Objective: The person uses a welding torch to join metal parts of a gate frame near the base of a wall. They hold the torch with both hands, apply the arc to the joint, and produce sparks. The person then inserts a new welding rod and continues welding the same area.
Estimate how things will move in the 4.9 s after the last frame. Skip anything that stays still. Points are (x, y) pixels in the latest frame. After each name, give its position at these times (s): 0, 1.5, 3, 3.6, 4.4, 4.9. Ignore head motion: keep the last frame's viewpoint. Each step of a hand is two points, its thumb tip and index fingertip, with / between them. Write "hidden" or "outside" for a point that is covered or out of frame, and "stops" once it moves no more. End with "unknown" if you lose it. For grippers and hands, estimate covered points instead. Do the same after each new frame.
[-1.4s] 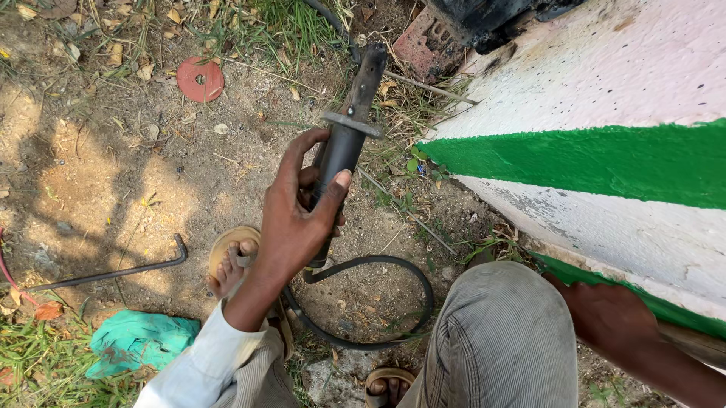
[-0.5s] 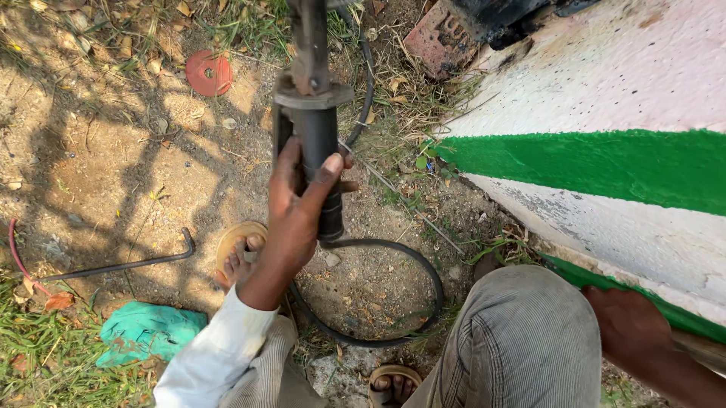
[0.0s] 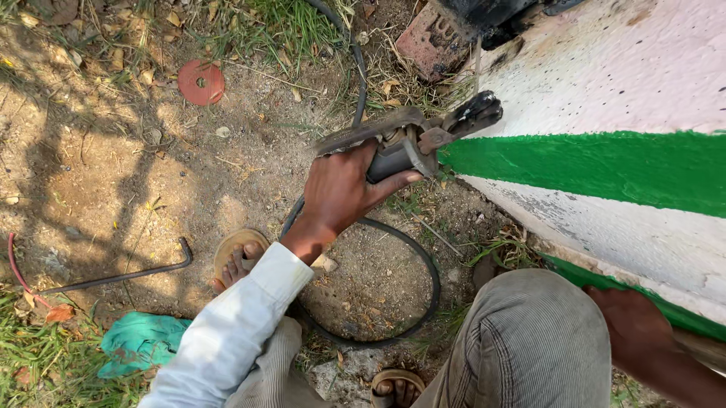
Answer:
welding electrode holder with rod and cable: (406, 152) (409, 149) (386, 114) (384, 123) (397, 114) (412, 140)
left hand: (419, 180)/(379, 147) (422, 173)/(382, 144) (406, 133)/(378, 158) (398, 136)/(384, 163) (413, 133)/(386, 161) (427, 163)/(387, 153)
right hand: (573, 314)/(576, 284) (581, 324)/(578, 282) (585, 324)/(586, 298) (590, 330)/(591, 305) (593, 333)/(594, 309) (594, 334)/(594, 311)

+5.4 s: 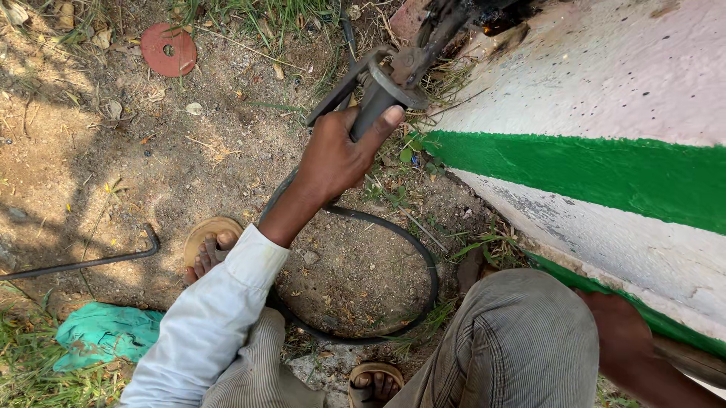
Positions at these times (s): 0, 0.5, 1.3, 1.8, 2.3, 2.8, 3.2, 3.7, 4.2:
welding electrode holder with rod and cable: (388, 95) (388, 100) (388, 101) (401, 128) (397, 135) stops
left hand: (396, 116)/(376, 147) (403, 120)/(376, 149) (405, 121)/(374, 152) (418, 157)/(377, 139) (416, 160)/(374, 142) (411, 157)/(370, 148) (412, 162)/(371, 132) (414, 159)/(374, 138) (415, 157)/(376, 146)
right hand: (568, 330)/(570, 309) (570, 330)/(571, 310) (568, 330)/(570, 312) (564, 325)/(567, 309) (556, 325)/(559, 298) (555, 322)/(558, 299) (554, 317)/(557, 296) (557, 321)/(560, 298) (556, 323)/(558, 296)

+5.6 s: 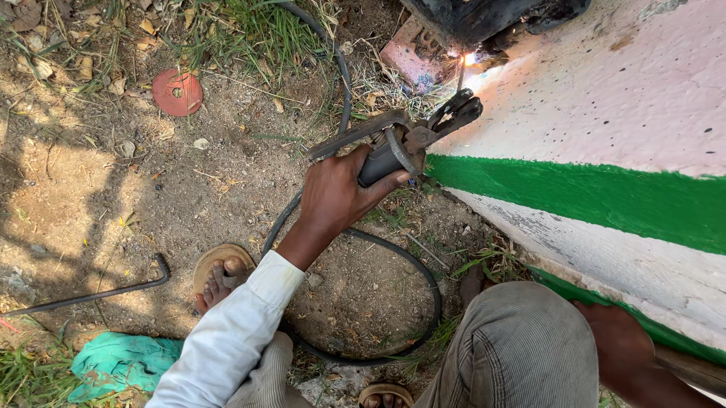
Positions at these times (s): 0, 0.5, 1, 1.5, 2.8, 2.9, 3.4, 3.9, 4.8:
welding electrode holder with rod and cable: (390, 153) (388, 150) (388, 150) (393, 151) (392, 150) (389, 149) (367, 149) (389, 144) (401, 141)
left hand: (407, 179)/(370, 166) (405, 174)/(369, 164) (406, 175)/(372, 160) (411, 176)/(373, 147) (410, 175)/(371, 156) (411, 174)/(368, 141) (365, 152)/(387, 181) (401, 146)/(403, 176) (421, 156)/(396, 168)

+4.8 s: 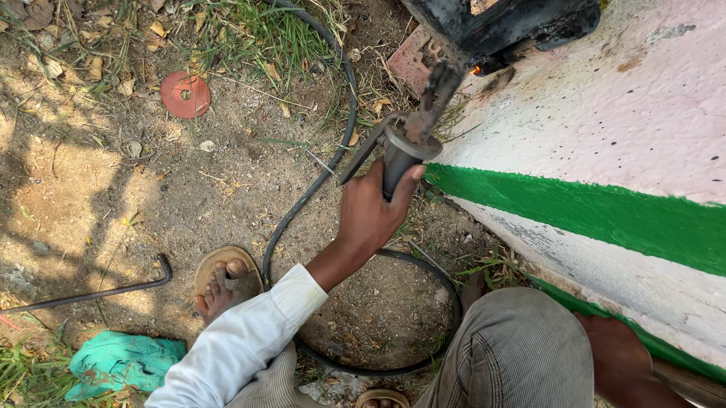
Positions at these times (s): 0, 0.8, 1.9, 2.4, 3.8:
welding electrode holder with rod and cable: (406, 150) (406, 142) (395, 134) stops
left hand: (426, 164)/(400, 175) (426, 161)/(388, 164) (408, 150)/(400, 178) (405, 146)/(398, 179) (404, 143)/(398, 180)

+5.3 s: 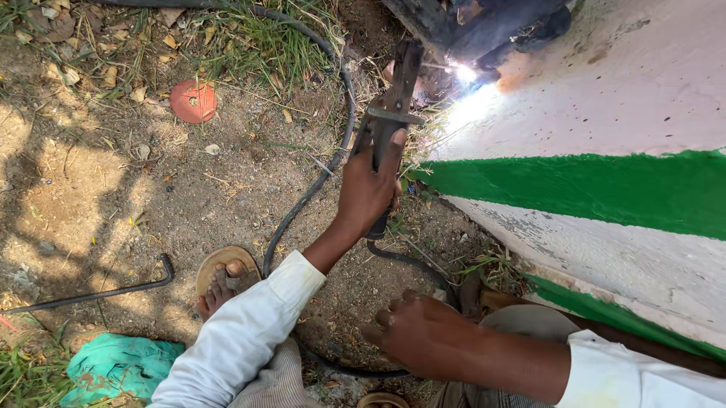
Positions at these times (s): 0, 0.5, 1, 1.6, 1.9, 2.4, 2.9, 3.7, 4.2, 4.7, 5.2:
welding electrode holder with rod and cable: (390, 128) (394, 127) (394, 130) (398, 131) (401, 135) (403, 138) (405, 135) stops
left hand: (408, 126)/(401, 163) (407, 131)/(403, 159) (409, 134)/(401, 176) (414, 136)/(406, 174) (416, 141)/(410, 170) (421, 142)/(403, 169) (422, 142)/(404, 170) (425, 141)/(409, 168) (422, 140)/(408, 171) stops
right hand: (388, 349)/(373, 329) (386, 320)/(383, 307) (383, 315)/(379, 299) (388, 308)/(384, 293) (385, 289)/(390, 272) stops

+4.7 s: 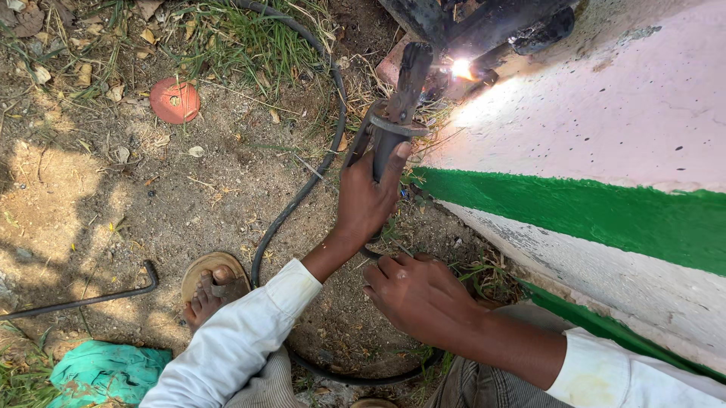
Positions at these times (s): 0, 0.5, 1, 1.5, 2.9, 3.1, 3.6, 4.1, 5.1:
welding electrode holder with rod and cable: (394, 135) (395, 135) (398, 136) (401, 137) (330, 107) (345, 96) (351, 94) stops
left hand: (412, 139)/(397, 167) (412, 140)/(399, 171) (414, 141)/(398, 172) (421, 148)/(394, 171) (337, 135)/(345, 95) (359, 121)/(366, 81) (362, 114)/(373, 73) (362, 116)/(369, 83) (366, 109)/(373, 85)
right hand: (373, 293)/(377, 280) (376, 294)/(382, 279) (376, 293)/(380, 277) (375, 291)/(380, 275) (382, 288)/(379, 273) (382, 288)/(381, 273) (377, 279)/(383, 265) (374, 281)/(383, 269) (375, 283)/(380, 263)

